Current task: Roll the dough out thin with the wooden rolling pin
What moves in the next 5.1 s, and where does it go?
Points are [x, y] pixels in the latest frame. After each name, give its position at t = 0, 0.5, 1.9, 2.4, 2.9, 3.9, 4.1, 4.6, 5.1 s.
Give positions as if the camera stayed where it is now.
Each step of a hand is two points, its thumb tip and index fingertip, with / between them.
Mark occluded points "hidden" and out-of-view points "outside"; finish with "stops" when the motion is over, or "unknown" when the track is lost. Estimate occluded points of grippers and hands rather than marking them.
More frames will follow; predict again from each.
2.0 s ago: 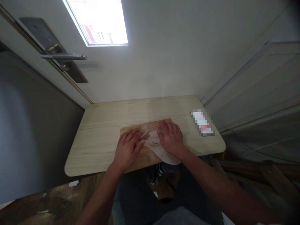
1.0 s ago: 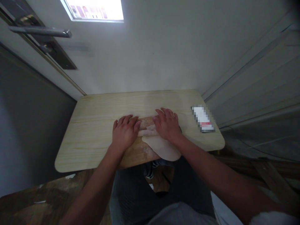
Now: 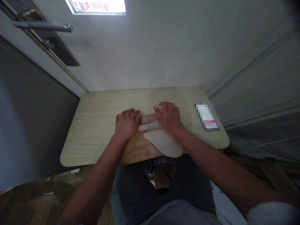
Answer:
wooden rolling pin: [148, 126] [147, 125] [148, 127] [149, 131] [149, 138] [149, 139] [148, 137] [147, 132] [146, 128]
left hand: [140, 116]/[140, 112] [139, 113]/[139, 110] [140, 117]/[139, 112] [142, 125]/[140, 118] [143, 137]/[140, 126] [143, 141]/[139, 128] [142, 136]/[139, 125] [140, 127]/[138, 119] [142, 124]/[138, 115]
right hand: [156, 108]/[160, 105] [155, 104]/[159, 104] [154, 111]/[159, 105] [154, 121]/[163, 107] [156, 134]/[165, 119] [157, 131]/[161, 117] [155, 127]/[160, 114] [153, 120]/[156, 109] [150, 113]/[156, 103]

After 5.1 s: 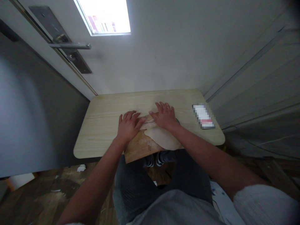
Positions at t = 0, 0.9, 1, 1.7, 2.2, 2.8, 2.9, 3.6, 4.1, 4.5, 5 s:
wooden rolling pin: [148, 126] [177, 112] [176, 113] [175, 114] [177, 113] [170, 115] [170, 116] [170, 116] [169, 116] [159, 120] [155, 128]
flat sheet of dough: [162, 135] [163, 133] [163, 134] [164, 137] [159, 128] [154, 130] [154, 130] [155, 132] [152, 133] stops
left hand: [144, 121]/[141, 114] [158, 119]/[155, 117] [159, 119]/[155, 118] [162, 128]/[161, 127] [150, 123]/[152, 121] [144, 125]/[144, 125] [144, 125]/[143, 125] [143, 129]/[143, 129] [139, 132]/[139, 131] [139, 134]/[136, 132] [145, 130]/[147, 125]
right hand: [151, 112]/[157, 103] [178, 122]/[178, 126] [177, 123]/[177, 127] [175, 124]/[177, 127] [177, 123]/[180, 127] [173, 126]/[174, 127] [173, 126]/[174, 127] [173, 127]/[174, 128] [172, 128]/[173, 125] [168, 131]/[167, 125] [162, 134]/[166, 126]

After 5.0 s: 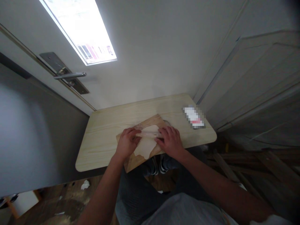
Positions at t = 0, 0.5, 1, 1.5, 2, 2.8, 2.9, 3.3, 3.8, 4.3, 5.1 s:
wooden rolling pin: [148, 134] [148, 135] [149, 131] [149, 129] [146, 135] [145, 126] [141, 126] [136, 126] [146, 128] [145, 139] [148, 140]
left hand: [139, 137]/[141, 133] [140, 137]/[140, 130] [141, 127]/[140, 122] [141, 125]/[141, 122] [136, 139]/[130, 128] [144, 153]/[138, 150] [145, 153]/[138, 153] [149, 161]/[139, 145] [149, 162]/[141, 144] [149, 159]/[140, 144] [141, 140]/[139, 134]
right hand: [155, 139]/[158, 131] [154, 137]/[159, 125] [154, 128]/[158, 118] [155, 126]/[159, 118] [158, 142]/[157, 135] [155, 135]/[155, 132] [152, 133]/[152, 131] [149, 131]/[147, 129] [157, 137]/[156, 132] [158, 146]/[157, 141] [157, 142]/[157, 136]

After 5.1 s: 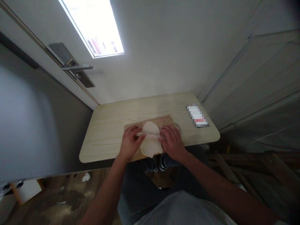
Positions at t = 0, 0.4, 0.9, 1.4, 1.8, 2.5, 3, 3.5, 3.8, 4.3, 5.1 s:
wooden rolling pin: [151, 136] [149, 136] [148, 137] [149, 134] [149, 133] [150, 130] [149, 132] [148, 135] [146, 138] [145, 139] [148, 131]
left hand: [144, 134]/[142, 129] [141, 138]/[140, 132] [142, 135]/[140, 131] [142, 131]/[140, 124] [143, 127]/[142, 121] [144, 121]/[143, 119] [143, 124]/[142, 121] [141, 131]/[138, 124] [139, 137]/[137, 129] [138, 140]/[136, 131] [141, 125]/[140, 120]
right hand: [160, 138]/[160, 132] [159, 132]/[158, 126] [155, 128]/[157, 122] [156, 125]/[158, 119] [155, 122]/[158, 118] [155, 118]/[158, 116] [155, 121]/[158, 117] [153, 129]/[157, 120] [152, 135]/[155, 125] [149, 140]/[152, 128] [151, 123]/[156, 115]

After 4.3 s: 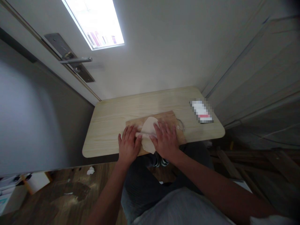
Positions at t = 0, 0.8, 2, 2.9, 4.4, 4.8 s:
wooden rolling pin: [147, 136] [150, 128] [147, 131] [148, 127] [142, 127] [145, 129]
left hand: [140, 137]/[137, 127] [143, 121]/[142, 116] [140, 129]/[137, 122] [145, 119]/[142, 114] [134, 118]/[133, 117] [139, 124]/[137, 119]
right hand: [151, 136]/[154, 124] [153, 119]/[157, 111] [152, 124]/[156, 116] [152, 126]/[153, 117] [143, 110]/[146, 107] [147, 117]/[150, 111]

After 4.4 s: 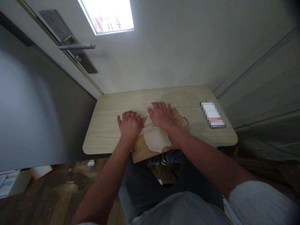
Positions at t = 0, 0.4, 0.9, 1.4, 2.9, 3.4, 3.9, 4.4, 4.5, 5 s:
wooden rolling pin: [147, 127] [150, 129] [151, 133] [147, 127] [151, 131] [145, 126] [144, 125] [149, 127] [151, 129] [159, 139]
left hand: [139, 116]/[138, 115] [144, 123]/[142, 117] [147, 130]/[144, 122] [141, 120]/[139, 117] [147, 130]/[143, 123] [136, 120]/[134, 115] [136, 117]/[135, 116] [145, 123]/[141, 118] [147, 125]/[143, 119] [158, 140]/[152, 127]
right hand: [149, 108]/[152, 105] [153, 116]/[156, 110] [156, 124]/[157, 114] [148, 113]/[151, 106] [153, 120]/[154, 111] [143, 109]/[147, 101] [140, 102]/[147, 100] [146, 110]/[152, 105] [148, 112]/[153, 105] [162, 128]/[165, 118]

